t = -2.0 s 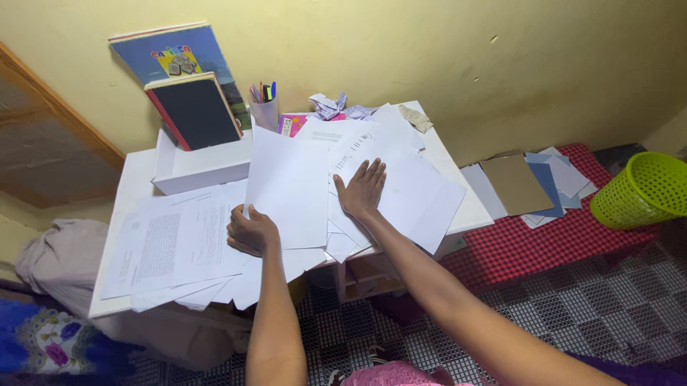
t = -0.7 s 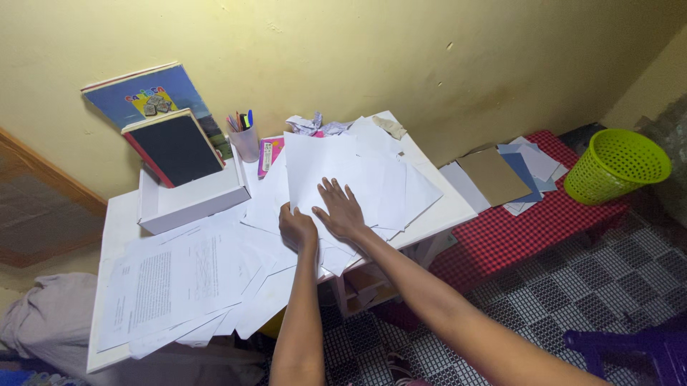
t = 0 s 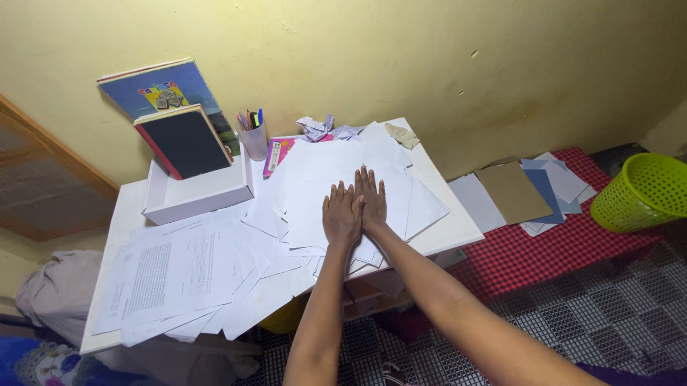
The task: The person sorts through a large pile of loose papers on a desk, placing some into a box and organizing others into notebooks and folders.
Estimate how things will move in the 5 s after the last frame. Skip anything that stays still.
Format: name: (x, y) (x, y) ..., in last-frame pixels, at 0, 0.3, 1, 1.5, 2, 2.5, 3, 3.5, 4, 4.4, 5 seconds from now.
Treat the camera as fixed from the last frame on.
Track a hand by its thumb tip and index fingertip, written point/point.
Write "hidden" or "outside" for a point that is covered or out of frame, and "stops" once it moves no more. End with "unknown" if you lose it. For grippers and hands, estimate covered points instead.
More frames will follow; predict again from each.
white printed form sheet: (327, 193) (327, 193) (327, 193) (327, 193) (323, 190) (323, 167) (294, 125) (321, 123) (313, 127) (306, 118) (281, 141)
left hand: (361, 197)/(348, 185) (332, 196)/(310, 182) (311, 204)/(296, 188) (314, 203)/(286, 192) (306, 193)/(279, 188) (293, 170)/(292, 168) (303, 147)/(302, 142) (251, 170)/(253, 168) (292, 153)/(274, 148) (298, 125)/(304, 122) (265, 150)/(270, 144)
right hand: (345, 191)/(358, 165) (342, 191)/(359, 169) (320, 186)/(326, 162) (338, 182)/(360, 162) (343, 187)/(360, 169) (324, 168)/(335, 156) (317, 122)/(310, 118) (359, 106)/(345, 102) (353, 109)/(341, 103) (310, 140)/(298, 131) (349, 140)/(359, 152)

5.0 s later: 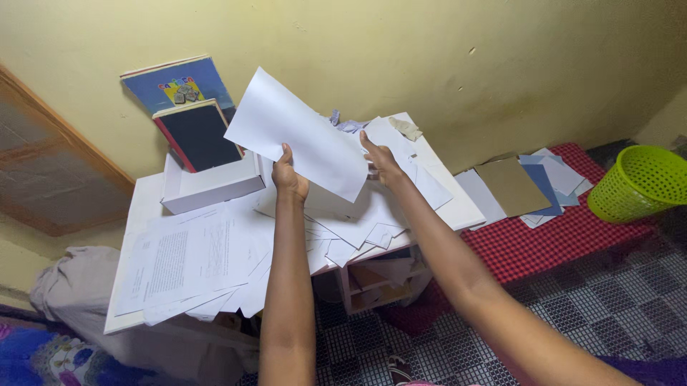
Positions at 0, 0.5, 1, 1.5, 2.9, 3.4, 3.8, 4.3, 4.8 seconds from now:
white printed form sheet: (301, 135) (346, 140) (348, 133) (325, 130) (200, 142) (206, 144) (204, 150) (208, 151) (216, 172)
left hand: (285, 144)/(289, 139) (284, 170)/(276, 180) (302, 165)/(289, 185) (294, 160)/(292, 164) (167, 182)/(170, 189) (171, 186)/(173, 186) (168, 187)/(168, 186) (172, 191)/(165, 185) (184, 179)/(161, 172)
right hand: (362, 136)/(371, 149) (374, 125)/(377, 116) (378, 109)/(374, 100) (376, 117)/(374, 112) (232, 151)/(235, 147) (233, 155)/(240, 153) (232, 155)/(236, 153) (237, 155)/(241, 155) (232, 159)/(241, 155)

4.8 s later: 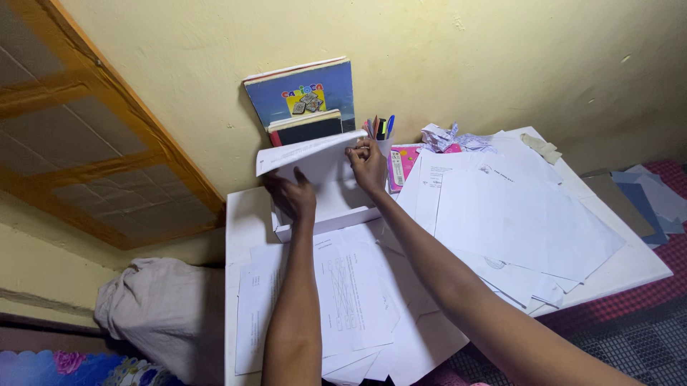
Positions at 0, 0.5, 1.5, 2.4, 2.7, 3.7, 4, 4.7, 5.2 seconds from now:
white printed form sheet: (316, 163) (305, 127) (301, 111) stops
thin set of white sheets: (510, 220) (510, 220) (510, 220) (510, 220) (510, 220) (502, 198) (501, 198) (496, 166) (507, 182)
left hand: (296, 171)/(272, 163) (318, 140)/(293, 120) (375, 160)/(362, 144) (455, 199)/(435, 188) (454, 199)/(438, 198) (443, 198)/(441, 195) (441, 199)/(437, 196) (451, 189)/(427, 195) (455, 202)/(445, 197)
right hand: (351, 151)/(358, 146) (353, 141)/(364, 139) (432, 128)/(424, 137) (487, 190)/(500, 167) (492, 187)/(507, 168) (507, 180)/(522, 170) (515, 181)/(523, 177) (512, 160)/(517, 160) (513, 166)/(515, 168)

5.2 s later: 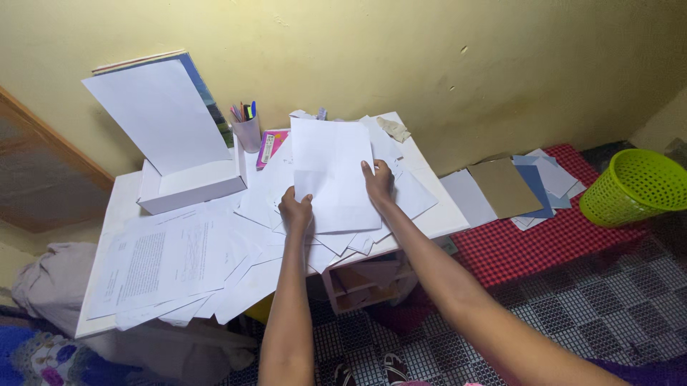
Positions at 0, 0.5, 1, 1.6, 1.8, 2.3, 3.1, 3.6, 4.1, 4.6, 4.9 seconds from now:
thin set of white sheets: (334, 175) (314, 185) (300, 204) (300, 205) (300, 204) (300, 204) (313, 197) (311, 195) (307, 189) (299, 196) (289, 199)
left hand: (306, 196)/(298, 192) (293, 204)/(269, 193) (332, 189)/(316, 178) (332, 193)/(319, 180) (331, 192)/(319, 179) (331, 192)/(319, 179) (304, 205)/(285, 197) (299, 205)/(279, 197) (291, 206)/(256, 205) (294, 214)/(274, 207) (342, 205)/(328, 191)
right hand: (363, 160)/(370, 163) (357, 164)/(361, 172) (344, 180)/(347, 187) (334, 166)/(339, 169) (334, 160)/(338, 162) (337, 158)/(339, 169) (357, 149)/(357, 159) (331, 188)/(336, 175) (323, 200)/(332, 189) (345, 180)/(347, 175) (410, 183)/(412, 179)

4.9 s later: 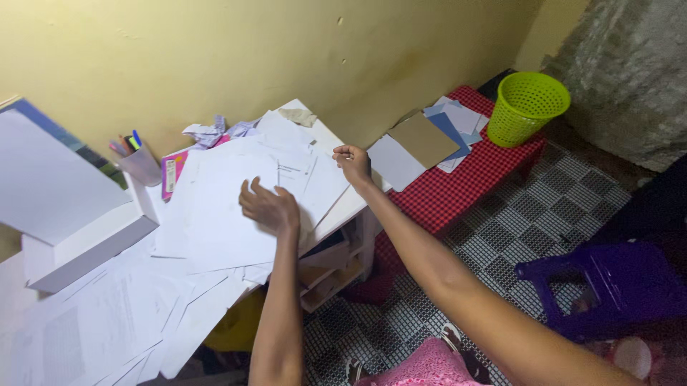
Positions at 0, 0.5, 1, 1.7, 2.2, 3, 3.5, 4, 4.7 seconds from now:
large brown envelope: (423, 139) (423, 139) (423, 139) (423, 139) (418, 147) (411, 157) (388, 177) (384, 181) (384, 181)
blue spiral notebook bundled with booklets: (450, 132) (450, 132) (450, 132) (450, 132) (450, 132) (450, 132) (450, 132) (450, 132) (440, 146)
left hand: (274, 193)/(255, 184) (407, 145)/(401, 140) (417, 126)/(414, 127) (412, 138)/(410, 139) (423, 170)/(409, 174) (410, 187)/(408, 190) (390, 210)/(388, 212) (414, 176)/(404, 178) (434, 182)/(427, 188)
right hand: (331, 153)/(332, 148) (422, 134)/(421, 131) (445, 114)/(444, 112) (443, 116)/(443, 112) (440, 148)/(445, 136) (437, 157)/(438, 156) (413, 175)/(410, 172) (452, 157)/(461, 146) (447, 154)/(456, 148)

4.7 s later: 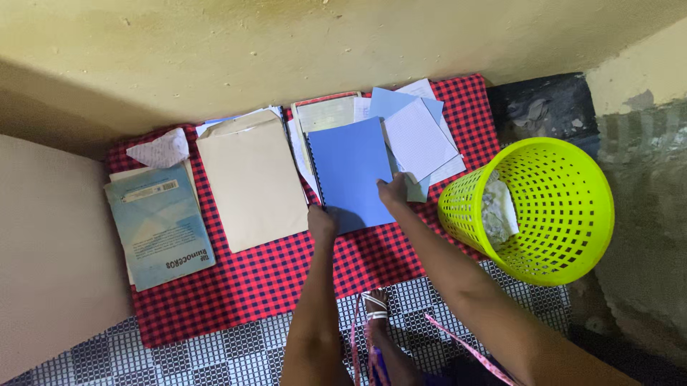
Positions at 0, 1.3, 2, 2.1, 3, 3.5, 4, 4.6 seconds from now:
blue spiral notebook bundled with booklets: (352, 175) (376, 154) (357, 166) (349, 162) (302, 205) (303, 228) (279, 184) (280, 179)
left hand: (334, 206)/(320, 208) (322, 172)/(318, 169) (316, 177)/(307, 171) (318, 177)/(303, 171) (289, 220)/(285, 205) (295, 241)/(291, 229) (276, 198)/(272, 195) (270, 181)/(265, 174)
right hand: (375, 176)/(395, 170) (397, 170)/(402, 165) (381, 167)/(387, 155) (373, 162)/(378, 152) (337, 185)/(340, 186) (330, 213)/(332, 203) (321, 175)/(324, 161) (313, 169)/(323, 160)

